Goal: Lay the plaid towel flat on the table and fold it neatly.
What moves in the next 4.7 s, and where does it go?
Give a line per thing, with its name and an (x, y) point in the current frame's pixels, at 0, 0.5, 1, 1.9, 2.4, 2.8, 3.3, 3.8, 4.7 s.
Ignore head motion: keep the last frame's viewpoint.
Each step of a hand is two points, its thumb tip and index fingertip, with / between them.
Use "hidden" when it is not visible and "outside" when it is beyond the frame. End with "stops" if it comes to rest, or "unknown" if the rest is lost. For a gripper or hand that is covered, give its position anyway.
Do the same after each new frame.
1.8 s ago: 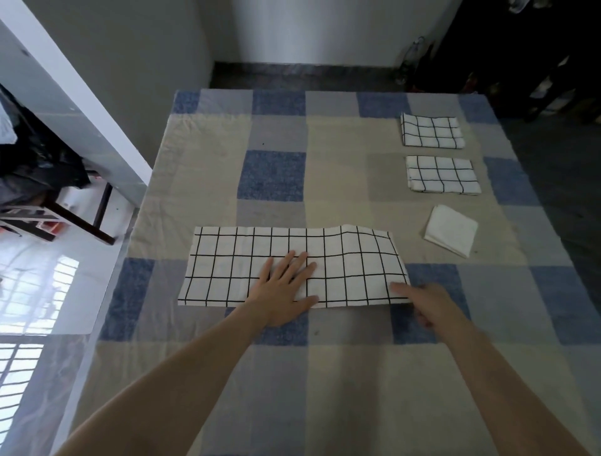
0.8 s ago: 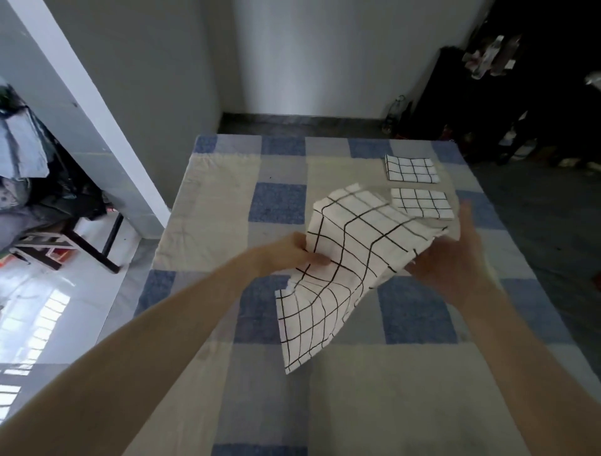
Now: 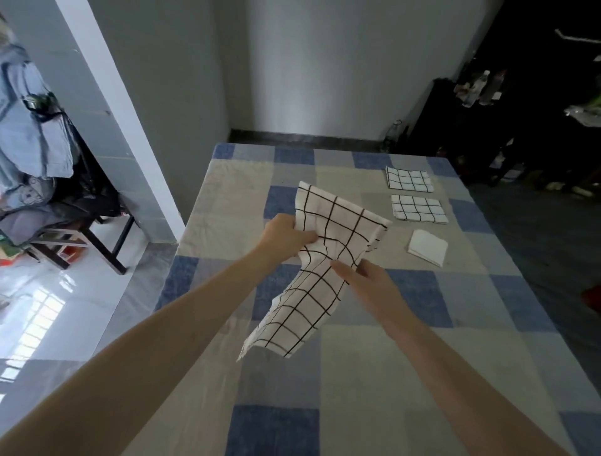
white plaid towel with black grid: (319, 266) (338, 306) (369, 298) (354, 311) stops
left hand: (315, 235)/(305, 242) (327, 256)/(325, 261) (344, 243)/(336, 241) (326, 345)/(328, 345) (325, 331)/(327, 325) (343, 332)/(349, 314) (370, 351)/(366, 317) (369, 349)/(362, 319) (364, 359)/(359, 325)
right hand: (334, 259)/(346, 277) (395, 271)/(391, 287) (416, 265)/(423, 270) (392, 332)/(395, 343) (390, 330)/(405, 338) (390, 331)/(402, 340) (388, 330)/(398, 338) (388, 330)/(399, 338) (346, 324)/(340, 301)

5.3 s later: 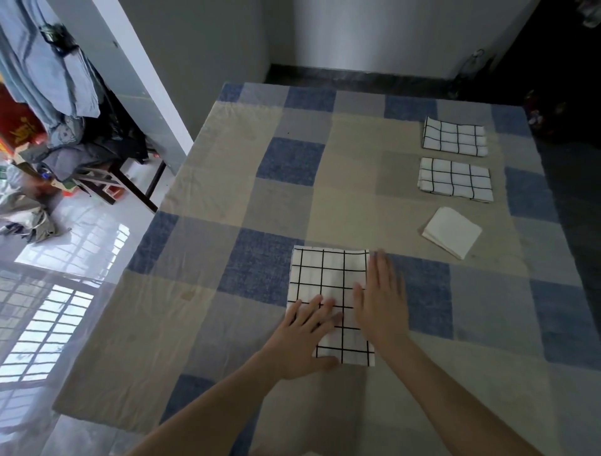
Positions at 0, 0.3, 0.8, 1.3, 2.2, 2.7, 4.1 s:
white plaid towel with black grid: (331, 304) (331, 304) (331, 304) (331, 304) (350, 303) (360, 310) (333, 307)
left hand: (338, 357)/(339, 309) (334, 350)/(337, 311) (285, 352)/(293, 323) (292, 330)/(290, 310) (306, 299)/(303, 305) (325, 294)/(310, 302) (290, 326)/(295, 324)
right hand: (360, 284)/(378, 259) (324, 300)/(331, 277) (339, 301)/(349, 273) (370, 285)/(388, 265) (373, 283)/(366, 290) (389, 291)/(376, 294) (372, 339)/(369, 337)

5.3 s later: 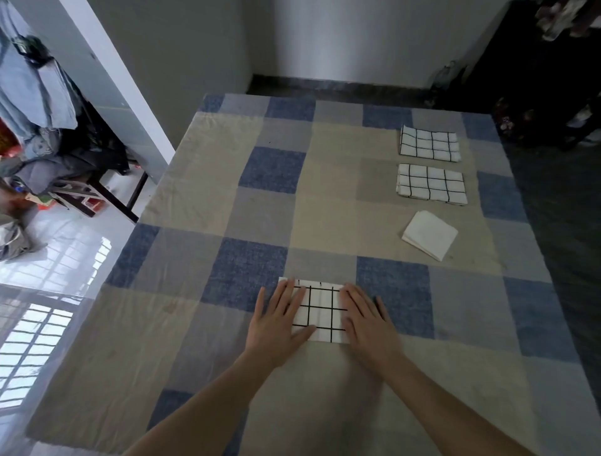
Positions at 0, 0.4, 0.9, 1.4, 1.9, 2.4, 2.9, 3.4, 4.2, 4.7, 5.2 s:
white plaid towel with black grid: (320, 311) (320, 311) (320, 311) (320, 311) (323, 315) (351, 325) (341, 403) outside outside outside outside
left hand: (313, 323)/(299, 288) (314, 323)/(298, 280) (309, 317)/(297, 281) (313, 318)/(298, 280) (312, 323)/(281, 276) (337, 326)/(310, 273) (333, 377)/(309, 378) outside outside outside (597, 315)/(580, 315)
right hand: (347, 316)/(347, 292) (367, 317)/(366, 285) (331, 314)/(338, 286) (335, 303)/(342, 281) (346, 312)/(342, 315) (373, 320)/(374, 325) (371, 370)/(380, 386) outside outside outside outside

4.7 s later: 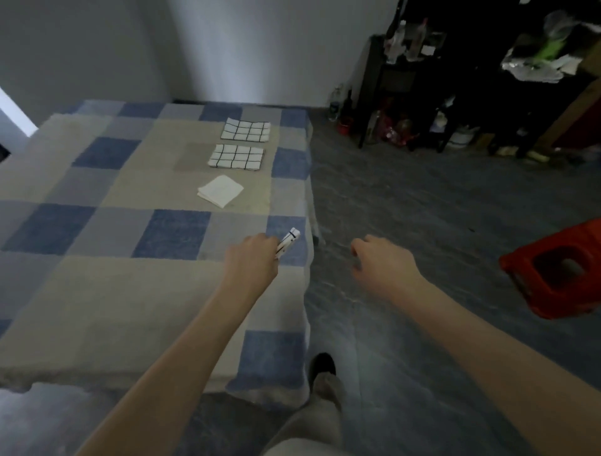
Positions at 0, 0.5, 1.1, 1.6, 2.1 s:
white plaid towel with black grid: (286, 243) (256, 205) (245, 245) (192, 231) (196, 239)
left hand: (271, 250)/(269, 250) (254, 210)/(248, 212) (235, 229)/(229, 227) (184, 209)/(157, 220) (212, 216)/(197, 212)
right hand: (351, 260)/(356, 251) (300, 191)/(299, 187) (274, 178)/(267, 175) (250, 155)/(241, 155) (221, 167)/(210, 167)

